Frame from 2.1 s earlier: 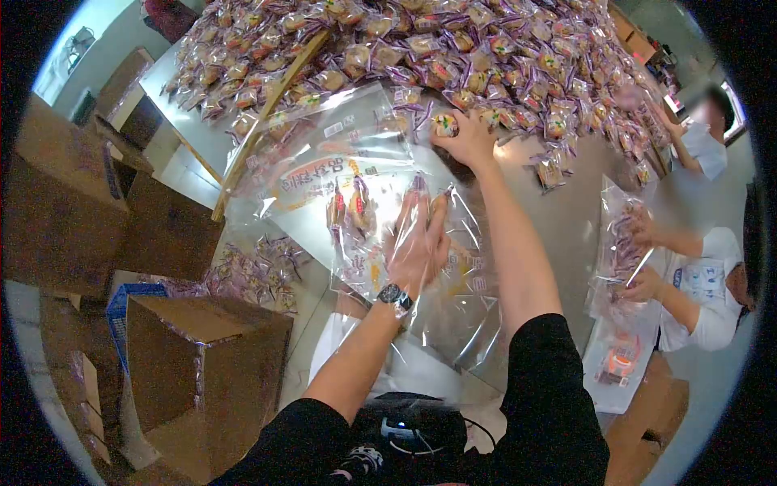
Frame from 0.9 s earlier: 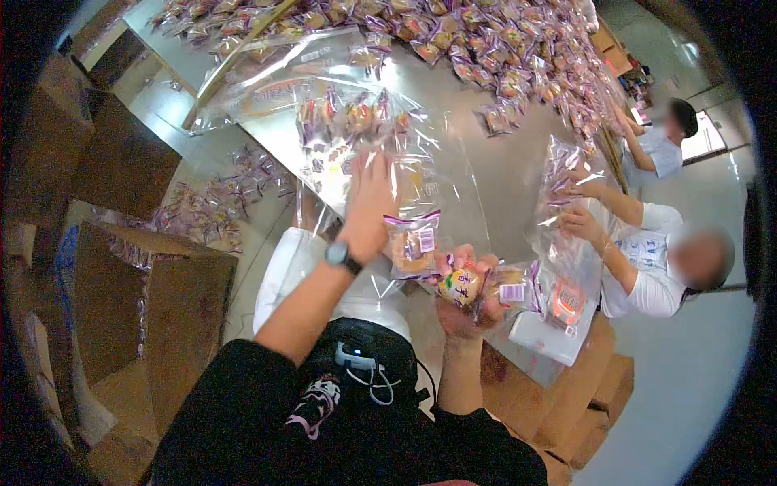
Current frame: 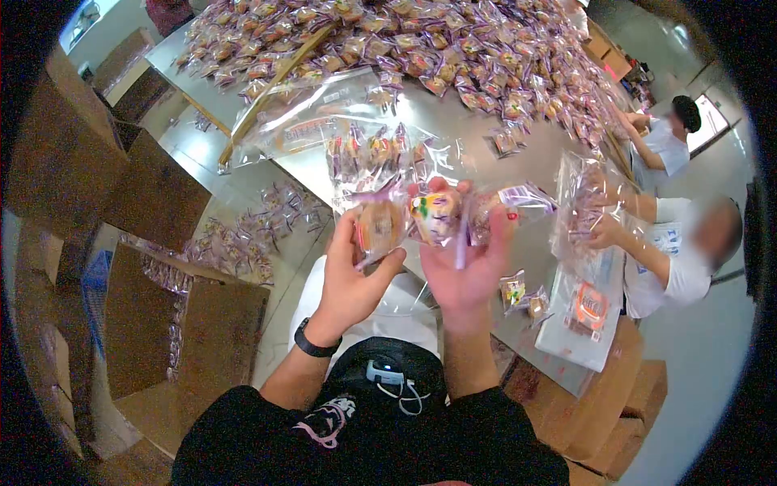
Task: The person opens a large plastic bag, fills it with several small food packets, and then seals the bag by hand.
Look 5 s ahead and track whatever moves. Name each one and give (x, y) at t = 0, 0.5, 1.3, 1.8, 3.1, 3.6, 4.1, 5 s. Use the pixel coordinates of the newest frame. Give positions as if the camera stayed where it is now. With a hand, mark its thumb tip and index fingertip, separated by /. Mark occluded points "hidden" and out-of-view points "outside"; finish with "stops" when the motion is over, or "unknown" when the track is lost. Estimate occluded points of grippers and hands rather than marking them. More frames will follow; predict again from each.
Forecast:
bunch of purple-edged snack packets: (437, 219) (446, 249) (411, 251) (404, 258) (430, 283) (440, 280) (453, 287) (420, 291)
left hand: (397, 251)/(379, 211) (388, 242)/(397, 215) (404, 273)/(382, 224) (404, 287)/(394, 234) (424, 297)/(417, 267) (436, 286)/(426, 260) (455, 302)/(441, 271) (356, 217)/(375, 211)
right hand: (497, 209)/(463, 181) (476, 274)/(469, 224) (411, 265)/(444, 230) (435, 259)/(449, 244) (400, 308)/(429, 281) (410, 314)/(454, 285) (422, 311)/(468, 284) (403, 317)/(418, 275)

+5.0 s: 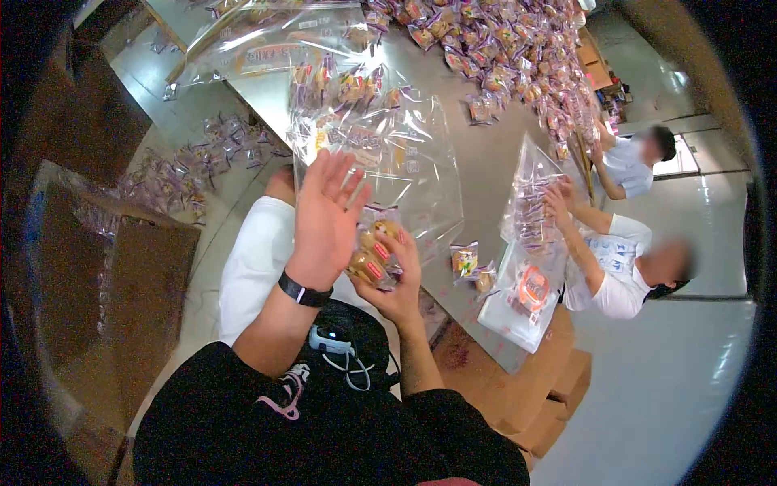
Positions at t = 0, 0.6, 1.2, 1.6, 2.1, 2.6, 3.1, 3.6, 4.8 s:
bunch of purple-edged snack packets: (378, 252) (459, 249) (386, 211) (396, 147) (407, 132) (419, 126) stops
left hand: (320, 157)/(340, 154) (350, 166)/(359, 153) (377, 143)/(381, 129) (384, 172)/(372, 147) (351, 178)/(329, 151) (396, 115)/(406, 101) (388, 106)/(390, 92) (388, 97)/(397, 78) (383, 93)/(384, 84)
right hand: (355, 279)/(378, 234) (426, 266)/(469, 238) (363, 216)/(386, 187) (384, 143)/(408, 139) (386, 128)/(430, 133) (398, 122)/(436, 124) (398, 114)/(431, 112) (393, 111)/(429, 112) (397, 117)/(433, 114)

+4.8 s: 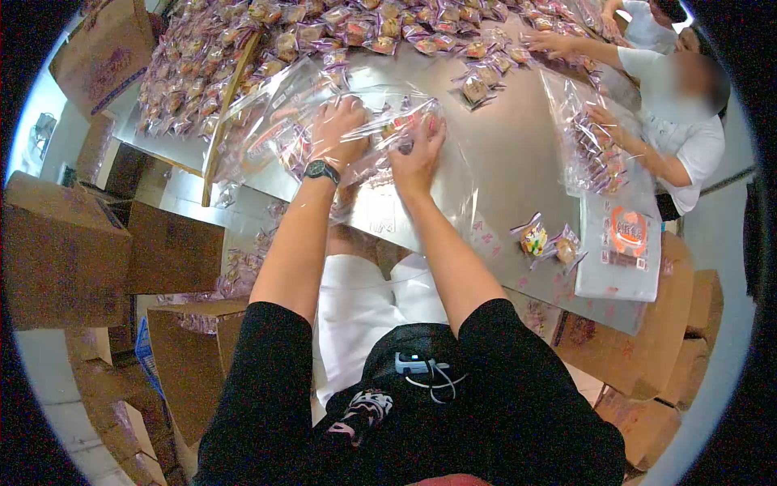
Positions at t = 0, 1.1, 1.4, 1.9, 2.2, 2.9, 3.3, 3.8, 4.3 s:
bunch of purple-edged snack packets: (409, 128) (413, 126) hidden hidden hidden hidden (397, 113) hidden hidden
left hand: (363, 124)/(360, 116) (405, 128)/(410, 96) (402, 123)/(403, 101) (418, 121)/(408, 103) (416, 120)/(412, 106) (411, 124)/(411, 103) (383, 126)/(379, 110) (406, 135)/(411, 100) (412, 120)/(406, 103)
right hand: (389, 137)/(418, 114) (410, 137)/(422, 108) (401, 152)/(418, 116) (405, 159)/(423, 132) (405, 157)/(422, 138) (404, 168)/(419, 140) (408, 167)/(410, 147) (400, 171)/(409, 137) (388, 167)/(406, 142)

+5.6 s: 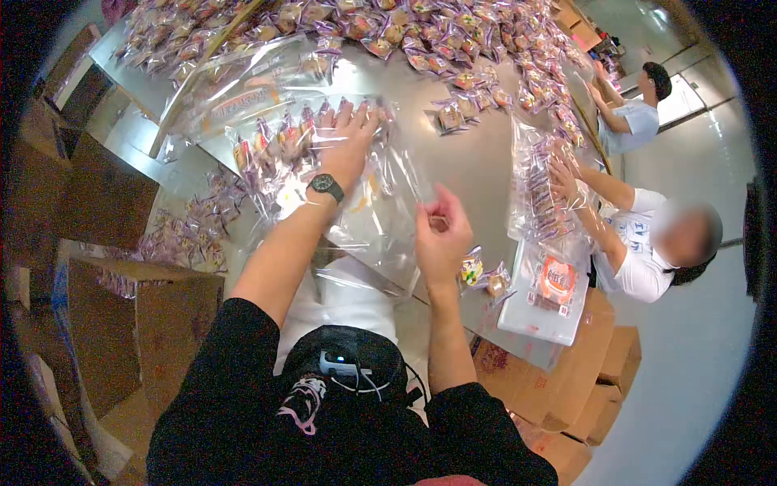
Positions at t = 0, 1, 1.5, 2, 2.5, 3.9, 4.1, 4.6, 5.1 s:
large clear printed plastic bag: (334, 182) (338, 190) (342, 193) (335, 200) (337, 206) (333, 194) stops
bunch of purple-edged snack packets: (370, 122) (383, 149) stops
left hand: (363, 135)/(373, 112) (353, 146)/(356, 122) (322, 169)/(319, 132) (325, 242)/(316, 209) (338, 261)/(327, 224) (262, 268)/(259, 268) (253, 264)/(251, 259) (246, 262)/(244, 257) (226, 261)/(224, 252)
right hand: (421, 210)/(437, 187) (433, 250)/(435, 244) (358, 315)/(359, 286) (323, 268)/(333, 223) (359, 209)/(341, 188) (272, 161)/(267, 138) (266, 159)/(264, 125) (281, 154)/(287, 122) (309, 165)/(318, 135)

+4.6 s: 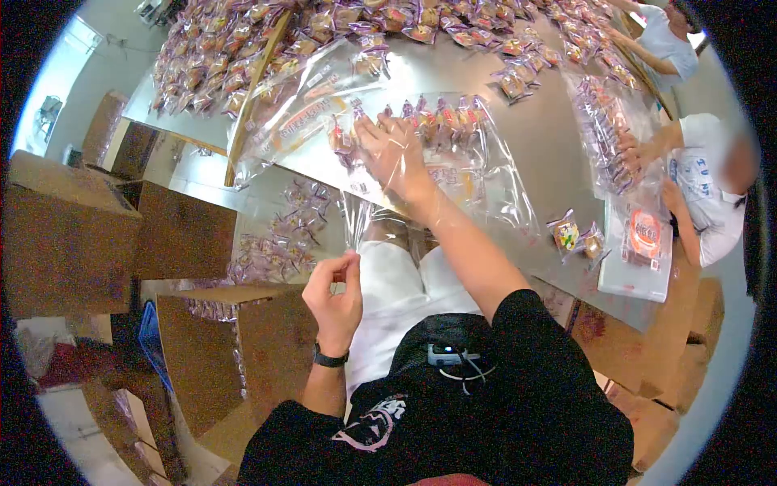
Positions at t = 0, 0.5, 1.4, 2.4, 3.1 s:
left hand: (354, 260)/(351, 255) (333, 262)/(329, 255) (345, 263)/(342, 256) (344, 262)/(342, 256) (358, 265)/(356, 259)
right hand: (363, 153)/(361, 122) (393, 158)/(395, 128) (368, 159)/(369, 127) (402, 152)/(405, 119) (396, 154)/(398, 114)

